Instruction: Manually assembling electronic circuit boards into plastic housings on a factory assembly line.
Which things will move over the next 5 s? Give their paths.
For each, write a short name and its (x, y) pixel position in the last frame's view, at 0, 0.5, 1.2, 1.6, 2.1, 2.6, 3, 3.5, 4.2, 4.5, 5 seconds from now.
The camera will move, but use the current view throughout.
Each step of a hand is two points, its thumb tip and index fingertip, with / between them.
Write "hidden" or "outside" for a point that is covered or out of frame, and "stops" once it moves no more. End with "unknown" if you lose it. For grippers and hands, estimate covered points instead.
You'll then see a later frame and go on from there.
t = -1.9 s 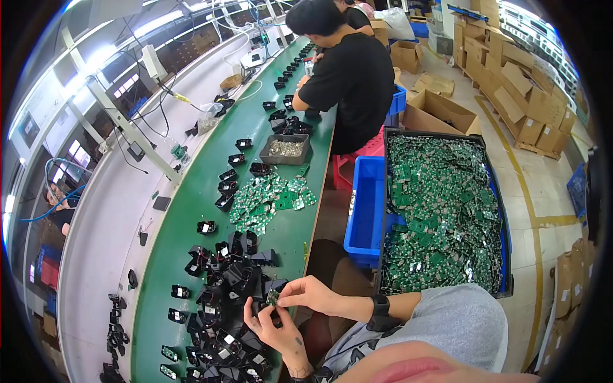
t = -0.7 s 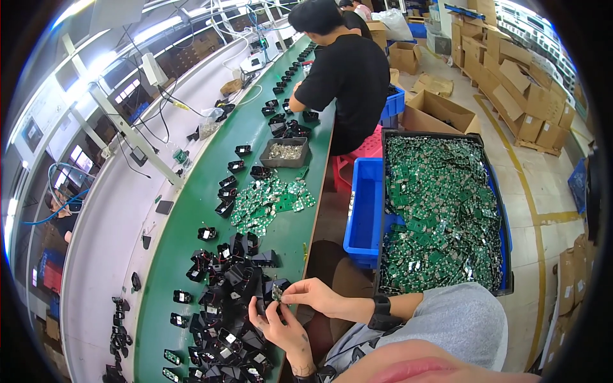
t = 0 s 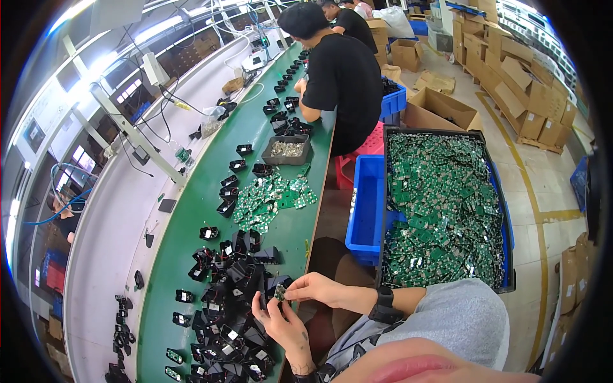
black plastic housing: (267, 303) (270, 301) (269, 309) (273, 316) (267, 326) (247, 313) (246, 278) (249, 275) (252, 291) (257, 308) (263, 307)
green circuit board: (280, 292) (282, 291) (270, 299) (270, 308) (264, 316) (249, 302) (255, 268) (257, 264) (255, 282) (264, 299) (272, 295)
left hand: (282, 303)/(278, 300) (285, 302)/(281, 300) (279, 306)/(275, 305) (273, 312)/(271, 312) (267, 321)/(266, 321) (253, 310)/(249, 311) (260, 277)/(256, 277) (264, 275)/(258, 274) (267, 292)/(261, 294) (271, 307)/(265, 310) (277, 306)/(270, 308)
right hand: (287, 295)/(284, 297) (289, 295)/(287, 297) (285, 299)/(283, 294) (466, 253)/(458, 259) (395, 238)/(398, 249) (268, 293)/(260, 281) (268, 275)/(265, 268) (267, 274)/(263, 267) (273, 286)/(269, 283) (279, 298)/(273, 294) (283, 297)/(280, 295)

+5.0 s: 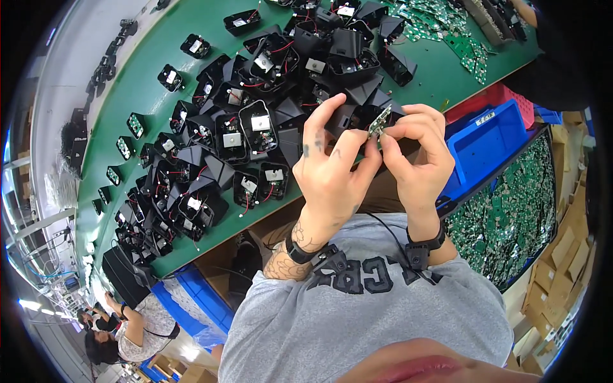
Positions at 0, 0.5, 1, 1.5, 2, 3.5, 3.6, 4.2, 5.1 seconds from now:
black plastic housing: (349, 123) (352, 128) (350, 128) (334, 140) (328, 132) (328, 150) (329, 150) (332, 149) (327, 142)
green circuit board: (379, 122) (386, 130) (385, 130) (371, 142) (350, 132) (330, 147) stops
left hand: (368, 140)/(362, 136) (372, 144)/(367, 137) (375, 138)/(370, 135) (357, 143)/(358, 137) (350, 143)/(345, 136) (344, 165)/(312, 102) (344, 165)/(312, 102) (344, 162)/(315, 101) (329, 148)/(318, 106)
right hand: (390, 139)/(394, 136) (387, 145)/(388, 141) (392, 139)/(378, 139) (384, 144)/(362, 120) (359, 140)/(351, 138) (351, 145)/(353, 125) (348, 145)/(351, 123) (346, 151)/(337, 114) (331, 148)/(325, 110)

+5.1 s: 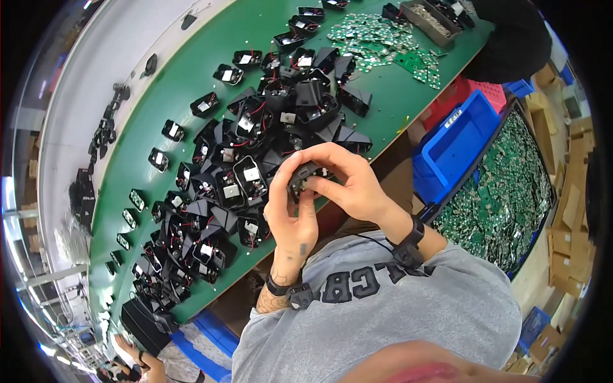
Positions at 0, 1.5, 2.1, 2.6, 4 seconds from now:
black plastic housing: (308, 180) (146, 198) stops
green circuit board: (309, 183) (145, 197) stops
black plastic housing: (159, 159) (167, 159) (260, 189) (290, 184) (281, 176)
green circuit board: hidden (428, 52) (324, 126) (325, 183) (285, 172)
left hand: (309, 185)/(293, 154) (166, 156)/(159, 151) (246, 187)/(245, 154) (298, 199)/(268, 160) (294, 188)/(269, 155)
right hand: (311, 185)/(300, 156) (434, 55)/(436, 47) (337, 121)/(328, 120) (332, 181)/(324, 175) (295, 187)/(287, 174)

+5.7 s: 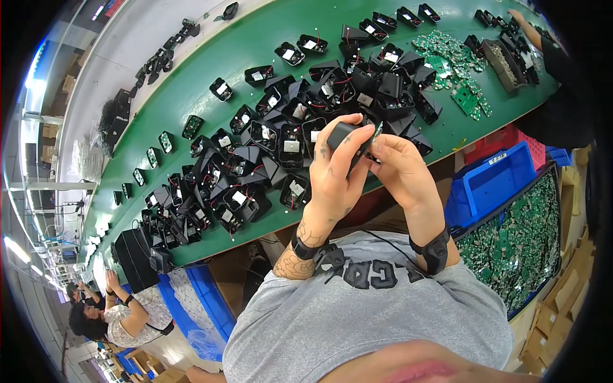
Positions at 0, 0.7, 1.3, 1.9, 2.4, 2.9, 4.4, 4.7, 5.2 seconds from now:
black plastic housing: (349, 143) (350, 156) (351, 161) (316, 148) (330, 157) (332, 168) (364, 155) (367, 158) (335, 140)
green circuit board: (375, 134) (376, 150) (378, 154) (329, 149) (348, 160) (350, 167) (366, 156) (366, 158) (336, 143)
left hand: (361, 151)/(367, 126) (364, 162)/(365, 139) (369, 167)/(367, 145) (337, 167)/(305, 118) (349, 167)/(331, 126) (355, 176)/(338, 137) (369, 173)/(355, 129) (374, 176)/(360, 131) (327, 153)/(323, 117)
right hand: (378, 145)/(366, 141) (373, 153)/(366, 137) (376, 161)/(366, 139) (424, 128)/(409, 141) (432, 134)/(426, 167) (441, 140)/(434, 176) (377, 156)/(381, 139) (375, 161)/(369, 133) (369, 137)/(369, 102)

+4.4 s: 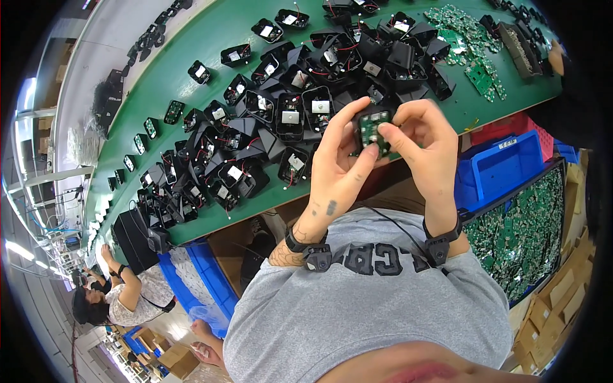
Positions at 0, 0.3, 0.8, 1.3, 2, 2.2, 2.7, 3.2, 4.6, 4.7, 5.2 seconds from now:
black plastic housing: (374, 130) (377, 134) (341, 112) (188, 88) (178, 86) (175, 85) (164, 82) stops
green circuit board: (375, 131) (376, 134) (342, 116) (189, 86) (179, 84) (175, 84) (163, 81) stops
black plastic housing: (199, 72) (199, 72) (199, 72) (199, 72) (133, 46) (78, 24) (67, 78) (186, 37) (270, 25) (261, 25) (232, 20)
green circuit board: hidden hidden hidden hidden hidden (498, 72) (411, 13) outside (313, 53) (306, 46) (286, 37)
left hand: (378, 150)/(364, 100) (383, 154)/(369, 103) (331, 125)/(327, 85) (185, 85)/(180, 81) (207, 80)/(194, 78) (198, 69)/(193, 63) (204, 109)/(202, 80) (258, 67)/(222, 45) (315, 63)/(304, 40) (316, 61)/(296, 36) (301, 52)/(274, 32)
right hand: (387, 131)/(392, 112) (385, 137)/(379, 105) (379, 109)/(380, 72) (485, 92)/(498, 86) (510, 83)/(514, 81) (505, 69)/(500, 66) (416, 20)/(409, 19) (373, 19)/(364, 11) (330, 51)/(308, 43) (319, 51)/(305, 42) (298, 52)/(288, 38)

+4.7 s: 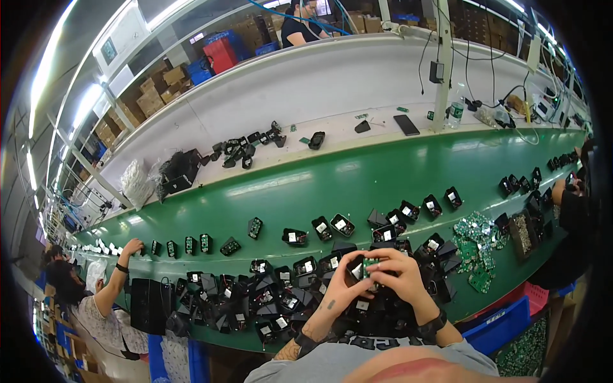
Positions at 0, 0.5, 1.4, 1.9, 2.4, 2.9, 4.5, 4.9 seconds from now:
black plastic housing: (357, 270) (349, 271) (357, 274) (361, 274) (365, 273) (397, 272) (454, 254) (482, 251)
green circuit board: (370, 271) (361, 262) (373, 262) (379, 260) (382, 261) (380, 265) (426, 249) (440, 254)
left hand: (372, 281)/(365, 254) (366, 272)/(353, 250) (370, 272)/(360, 253) (372, 273)/(366, 257) (370, 278)/(374, 260) (377, 277)/(378, 255) (405, 256)/(411, 220) (440, 267)/(442, 242)
right hand: (376, 276)/(371, 269) (365, 277)/(364, 270) (377, 271)/(373, 270) (383, 267)/(373, 266) (381, 268)/(375, 267) (383, 272)/(379, 265) (443, 255)/(442, 249) (446, 264)/(450, 247)

